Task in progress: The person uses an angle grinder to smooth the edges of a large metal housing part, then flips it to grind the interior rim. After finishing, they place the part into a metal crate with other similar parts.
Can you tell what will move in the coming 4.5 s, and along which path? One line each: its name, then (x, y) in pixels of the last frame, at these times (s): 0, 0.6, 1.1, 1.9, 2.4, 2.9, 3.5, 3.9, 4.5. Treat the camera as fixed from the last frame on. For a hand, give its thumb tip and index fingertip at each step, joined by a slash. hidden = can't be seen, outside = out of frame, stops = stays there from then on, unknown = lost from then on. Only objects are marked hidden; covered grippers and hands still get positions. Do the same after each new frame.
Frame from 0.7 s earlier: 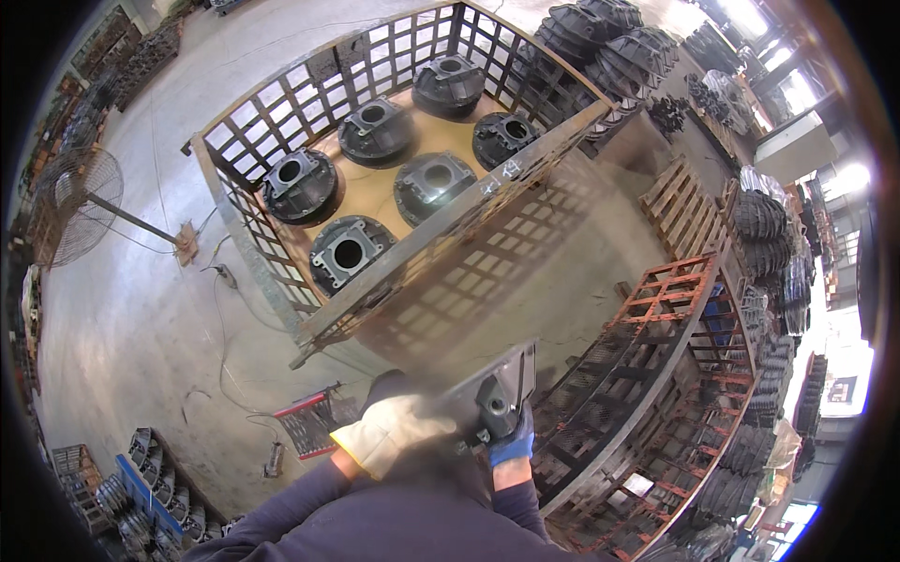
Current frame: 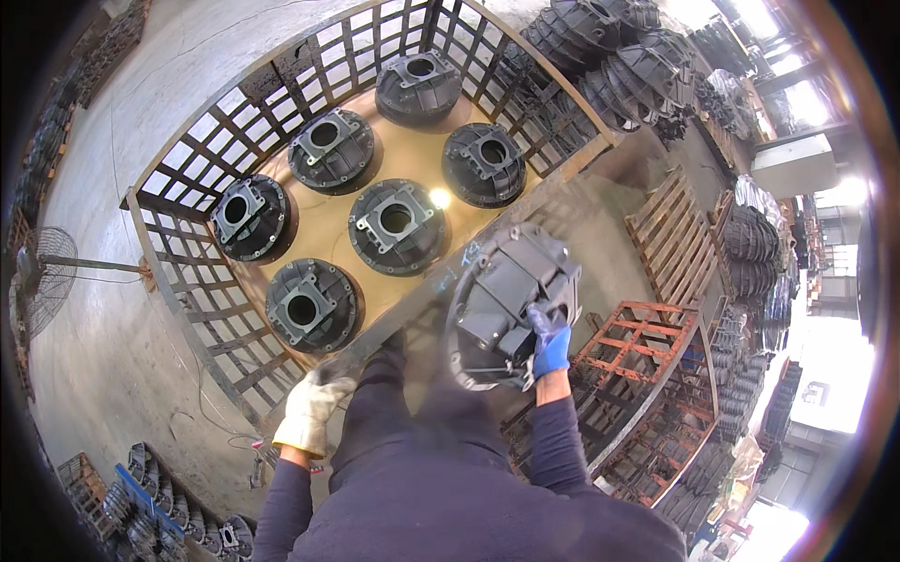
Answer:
dark gray round metal housing: (512, 306) (504, 236) (510, 234) (530, 247) (513, 239) (345, 168) (326, 142) (333, 150) (336, 154)
left hand: (346, 386)/(337, 367) (352, 398)/(341, 385) (347, 347)/(346, 335) (222, 133)/(211, 121) (219, 117)/(211, 111) (204, 132)/(199, 132) (220, 98)/(218, 99) (217, 103)/(214, 99) (217, 107)/(211, 101)
right hand: (529, 310)/(536, 299) (500, 276)/(506, 254) (489, 247)/(510, 244) (530, 269)/(533, 257) (501, 249)/(525, 240) (358, 183)/(366, 170) (326, 143)/(330, 142) (339, 160)/(342, 163) (314, 178)/(322, 179)

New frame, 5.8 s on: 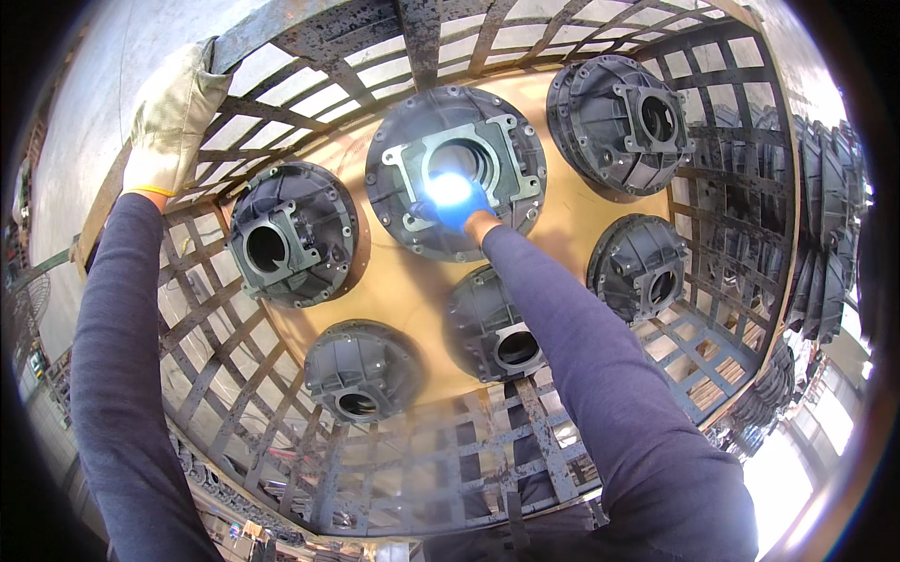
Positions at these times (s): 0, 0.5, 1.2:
left hand: (224, 62)/(212, 48) (219, 51)/(206, 44) (452, 453)/(442, 433)
right hand: (413, 210)/(431, 202) (501, 327)/(510, 311) (541, 444)/(545, 436)

